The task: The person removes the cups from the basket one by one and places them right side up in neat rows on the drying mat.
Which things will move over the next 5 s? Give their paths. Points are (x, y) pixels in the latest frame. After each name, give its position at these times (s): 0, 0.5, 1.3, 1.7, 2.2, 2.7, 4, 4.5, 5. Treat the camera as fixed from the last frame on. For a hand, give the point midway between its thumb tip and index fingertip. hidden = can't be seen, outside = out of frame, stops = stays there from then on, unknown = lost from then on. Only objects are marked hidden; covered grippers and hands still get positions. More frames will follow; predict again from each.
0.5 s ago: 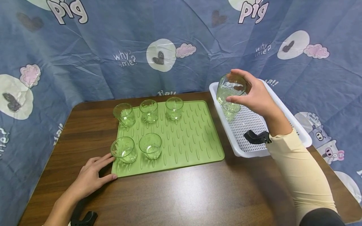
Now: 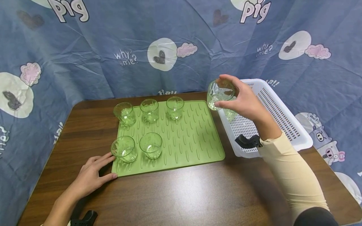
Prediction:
clear green glass cup: (221, 95) (197, 111) (180, 133) (180, 135) stops
right hand: (211, 91) (187, 107) (171, 129) (171, 131) (172, 133) (172, 133) (173, 130) (188, 129) (205, 117)

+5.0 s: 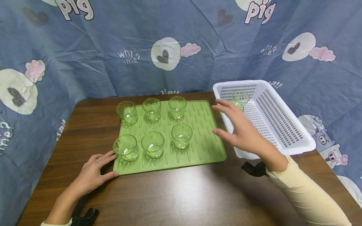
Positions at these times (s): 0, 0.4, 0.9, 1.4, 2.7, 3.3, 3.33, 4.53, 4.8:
clear green glass cup: (240, 99) (240, 99) (240, 99) (240, 99) (240, 99) (242, 99) (242, 99) (243, 97) (246, 92)
right hand: (208, 118) (235, 93) (241, 84) (240, 91) (235, 95) (238, 94) (238, 95) (238, 92) (239, 86)

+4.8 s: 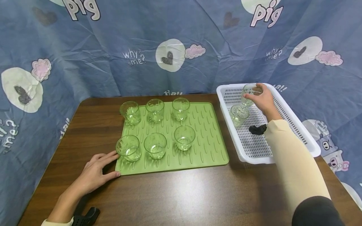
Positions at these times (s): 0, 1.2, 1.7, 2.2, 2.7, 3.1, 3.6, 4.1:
clear green glass cup: (251, 95) (216, 88) (203, 86) (204, 97) (204, 106) (202, 108) stops
right hand: (243, 88) (208, 82) (196, 81) (197, 93) (197, 101) (195, 102) stops

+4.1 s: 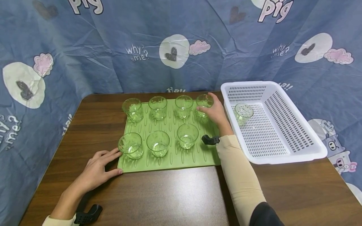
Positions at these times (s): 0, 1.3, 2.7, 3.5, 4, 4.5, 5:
right hand: (197, 100) (197, 99) (203, 89) (251, 86) (248, 94) (239, 105) (235, 110)

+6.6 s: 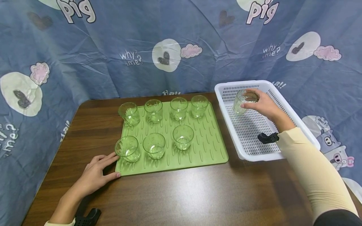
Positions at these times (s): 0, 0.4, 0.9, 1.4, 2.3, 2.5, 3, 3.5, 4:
clear green glass cup: (244, 102) (241, 95) (223, 104) (215, 114) (207, 130) (207, 131) stops
right hand: (237, 97) (235, 90) (216, 101) (207, 110) (199, 125) (200, 126) stops

